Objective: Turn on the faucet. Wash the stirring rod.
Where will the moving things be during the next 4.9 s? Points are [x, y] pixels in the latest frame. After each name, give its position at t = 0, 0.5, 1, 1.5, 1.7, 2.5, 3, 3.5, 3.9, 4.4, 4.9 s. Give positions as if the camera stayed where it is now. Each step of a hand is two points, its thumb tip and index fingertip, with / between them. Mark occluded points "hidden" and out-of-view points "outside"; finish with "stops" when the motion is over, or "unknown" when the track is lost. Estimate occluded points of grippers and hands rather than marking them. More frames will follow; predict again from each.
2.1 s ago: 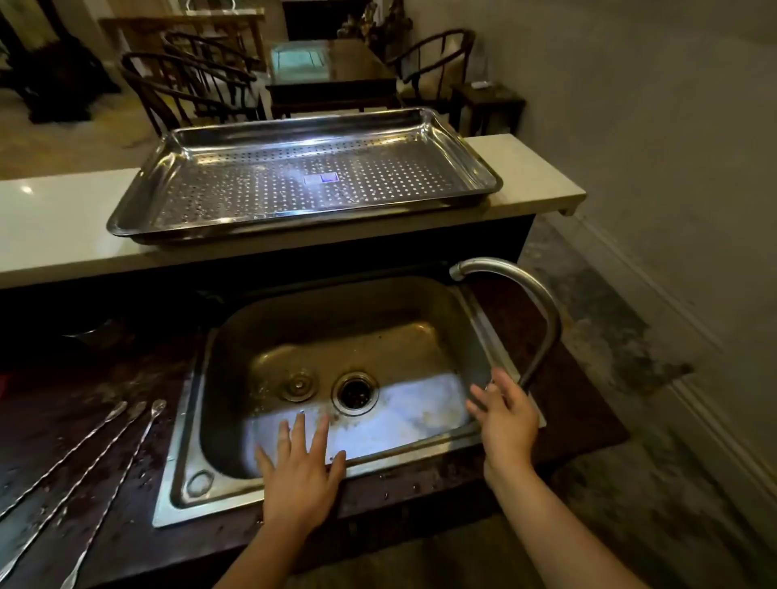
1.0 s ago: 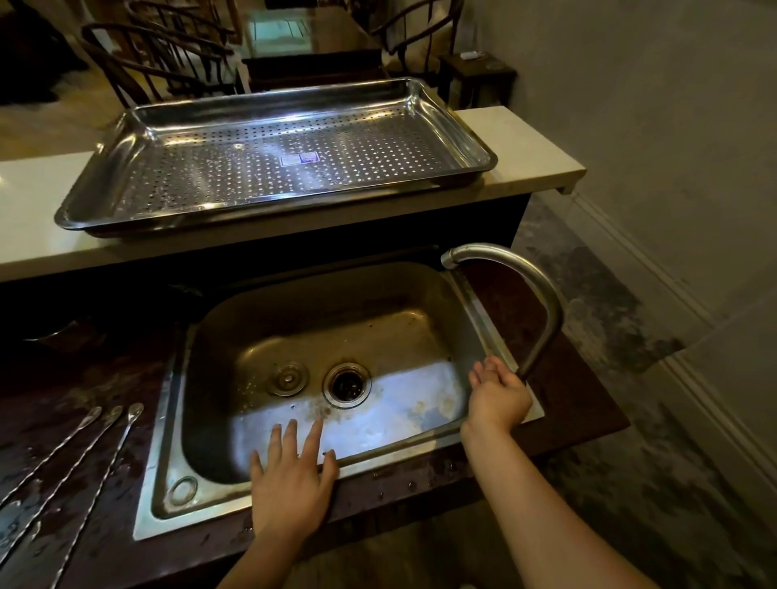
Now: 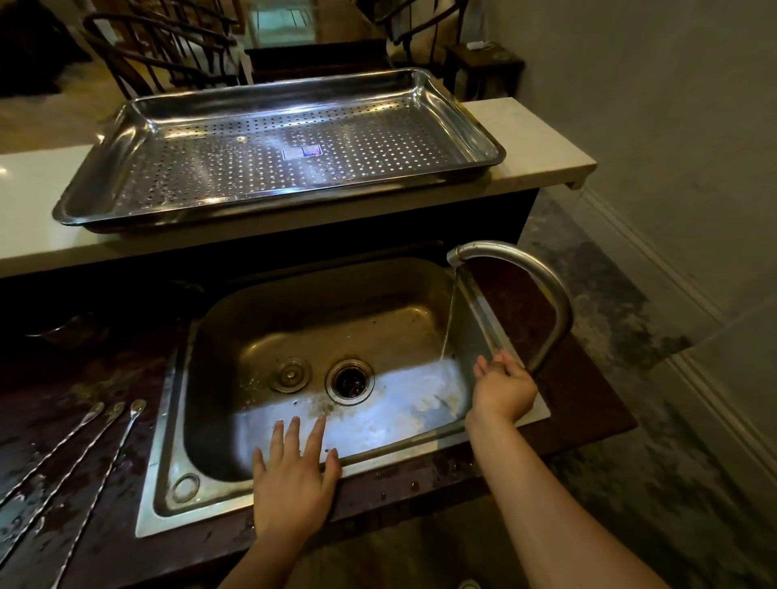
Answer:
twisted metal stirring rod: [100, 489] [100, 489] [100, 489] [100, 489] [100, 489] [105, 483] [163, 452] [282, 423] [351, 396] [384, 387] [391, 380]
left hand: [334, 449]/[318, 414] [335, 449]/[316, 412] [299, 455]/[277, 414] [219, 503]/[194, 466] [150, 514]/[132, 492] [87, 525]/[83, 526] [144, 495]/[151, 489] [254, 454]/[254, 455] [331, 419]/[329, 427] [361, 404]/[363, 408] [372, 391]/[373, 395]
right hand: [497, 362]/[498, 353] [497, 360]/[503, 350] [367, 391]/[368, 371] [262, 477]/[261, 451] [263, 479]/[264, 458] [266, 479]/[270, 458] [269, 467]/[272, 450] [331, 364]/[318, 367] [382, 348]/[383, 342] [422, 352]/[424, 346] [431, 347]/[433, 340]

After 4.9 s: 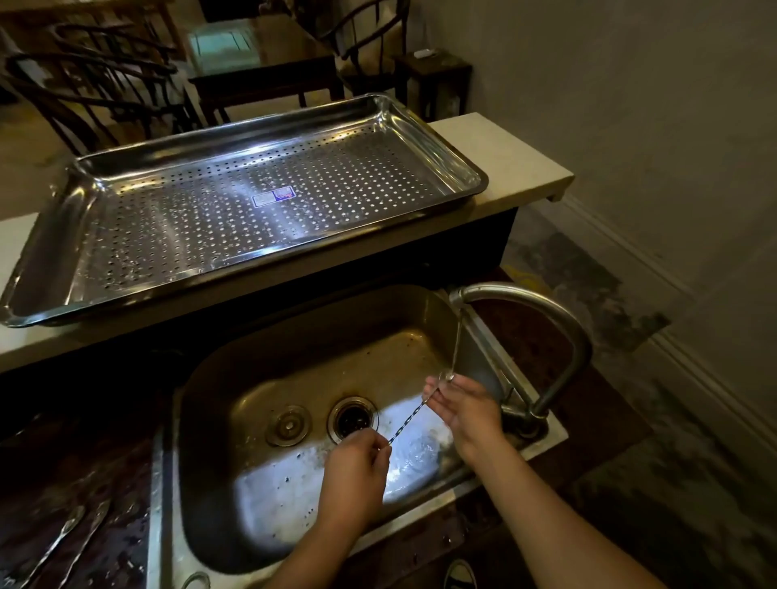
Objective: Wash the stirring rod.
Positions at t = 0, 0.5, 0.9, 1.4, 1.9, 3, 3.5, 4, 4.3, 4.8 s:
twisted metal stirring rod: [402, 426] [405, 423] [402, 424] [416, 406] [426, 396] [436, 380] [419, 387] [424, 380] [430, 382] [428, 374]
left hand: [386, 446]/[389, 451] [391, 444]/[392, 451] [387, 443]/[388, 451] [406, 423]/[415, 424] [418, 415]/[425, 418] [423, 399]/[434, 405] [407, 405]/[415, 425] [414, 390]/[420, 419] [420, 387]/[424, 414] [423, 378]/[422, 405]
right hand: [438, 384]/[439, 376] [440, 378]/[440, 376] [443, 370]/[441, 369] [436, 360]/[432, 365] [448, 345]/[442, 349] [468, 321]/[457, 321] [441, 337]/[436, 332] [453, 326]/[442, 321] [455, 318]/[447, 328] [441, 334]/[437, 326]

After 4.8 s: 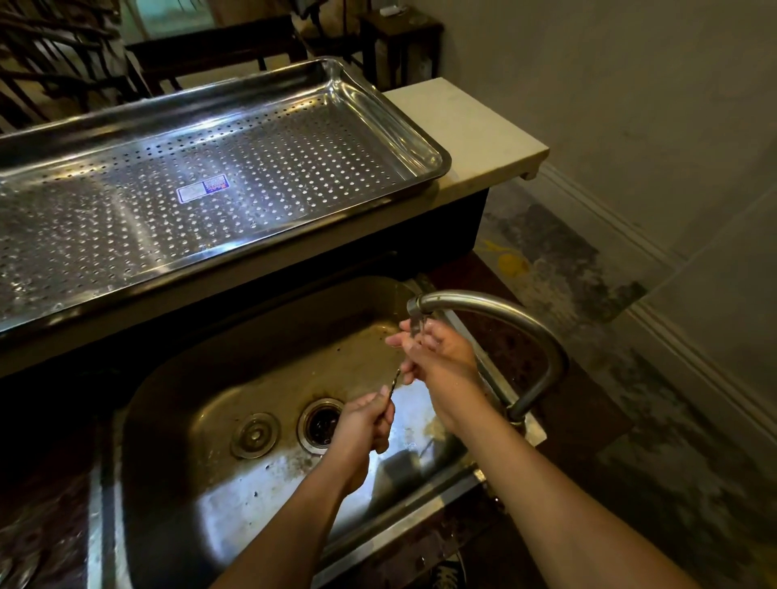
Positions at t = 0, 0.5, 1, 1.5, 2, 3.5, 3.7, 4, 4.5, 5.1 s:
twisted metal stirring rod: [393, 384] [374, 407] [373, 420] [394, 399] [412, 377] [366, 376] [370, 381] [374, 386] [361, 395] [383, 400]
left hand: [389, 387]/[387, 420] [363, 408]/[359, 446] [356, 418]/[349, 456] [384, 403]/[389, 435] [429, 332]/[441, 328] [305, 388]/[312, 379] [312, 397]/[319, 390] [307, 418]/[316, 410] [305, 438]/[308, 427] [335, 437]/[343, 427]
right hand: [405, 339]/[400, 330] [404, 359]/[400, 351] [421, 359]/[405, 376] [417, 348]/[407, 347] [415, 357]/[400, 347] [432, 350]/[419, 356] [391, 371]/[398, 366] [445, 343]/[429, 350] [410, 349]/[406, 351] [385, 379]/[381, 380]

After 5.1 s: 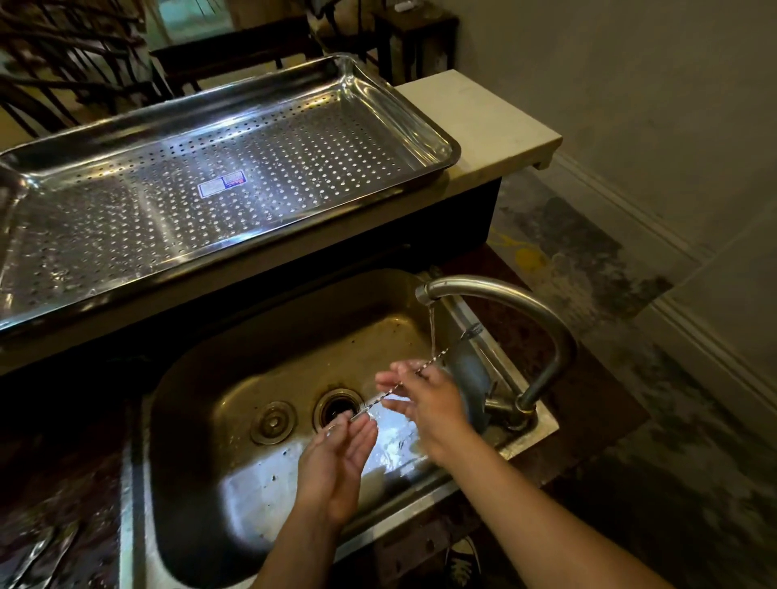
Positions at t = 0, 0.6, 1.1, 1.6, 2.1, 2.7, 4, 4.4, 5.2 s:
twisted metal stirring rod: [395, 387] [434, 332] [403, 364] [378, 361] [359, 388] [296, 438] [262, 463] stops
twisted metal stirring rod: [61, 555] [61, 555] [61, 555] [61, 555] [61, 555] [61, 555] outside outside [245, 509]
left hand: [348, 422]/[356, 414] [397, 383]/[404, 371] [355, 381]/[367, 389] [304, 394]/[318, 393] [271, 408]/[289, 404] [194, 561]/[190, 536] outside outside [303, 501]/[310, 488]
right hand: [396, 367]/[392, 368] [426, 321]/[418, 318] [422, 332]/[405, 339] [422, 324]/[424, 316] [410, 360]/[419, 370] [321, 465]/[315, 459] [284, 516]/[292, 523] [288, 518]/[294, 524] [355, 395]/[348, 411]

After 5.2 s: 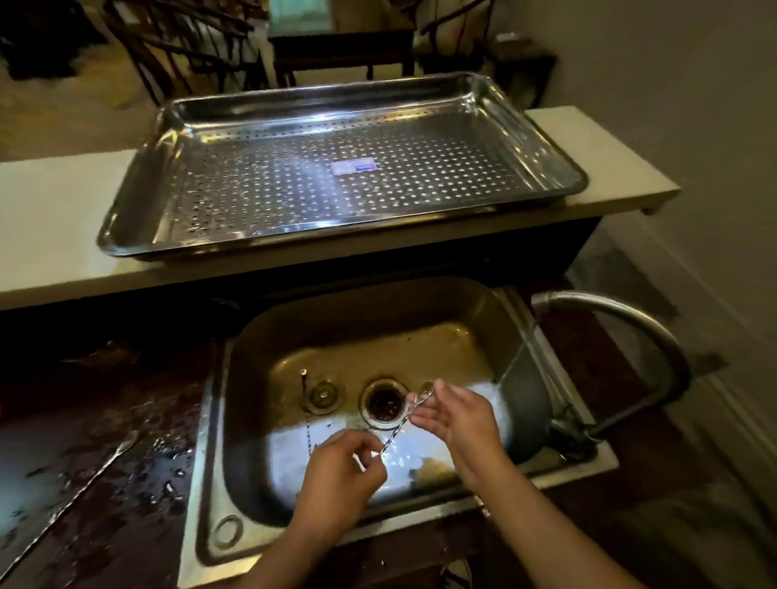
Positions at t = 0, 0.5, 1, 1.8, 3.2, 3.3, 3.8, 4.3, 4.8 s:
twisted metal stirring rod: [387, 442] [427, 443] [430, 441] [432, 457] [468, 409] [469, 409] [470, 402] [490, 386] [494, 383]
left hand: [375, 465]/[385, 455] [410, 464]/[420, 457] [408, 452]/[422, 453] [420, 457]/[432, 458] [449, 414]/[465, 416] [449, 416]/[466, 416] [452, 408]/[464, 407] [474, 393]/[484, 399] [478, 389]/[488, 397]
right hand: [435, 382]/[425, 395] [457, 389]/[453, 387] [455, 396]/[456, 380] [462, 397]/[466, 377] [492, 364]/[497, 353] [501, 361]/[498, 358] [480, 368]/[492, 351] [504, 347]/[501, 347] [516, 343]/[502, 347]

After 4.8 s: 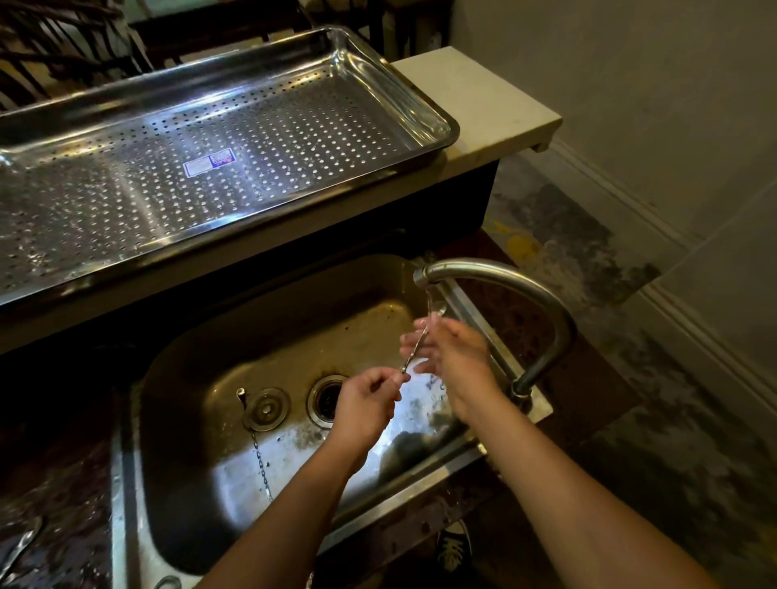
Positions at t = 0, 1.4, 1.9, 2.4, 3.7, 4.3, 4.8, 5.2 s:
twisted metal stirring rod: [403, 370] [404, 380] [390, 379] [402, 386] [388, 318] [368, 325] [360, 348] [369, 350]
left hand: [399, 375]/[410, 381] [392, 381]/[404, 397] [378, 380]/[391, 396] [398, 383]/[409, 399] [355, 287]/[363, 282] [302, 323]/[309, 319] [303, 360]/[309, 356] [317, 381]/[318, 372]
right hand: [426, 318]/[414, 325] [425, 337]/[442, 313] [438, 318]/[428, 319] [426, 318]/[419, 330] [397, 317]/[391, 323] [425, 328]/[447, 313] [409, 331]/[409, 329] [427, 312]/[422, 313]

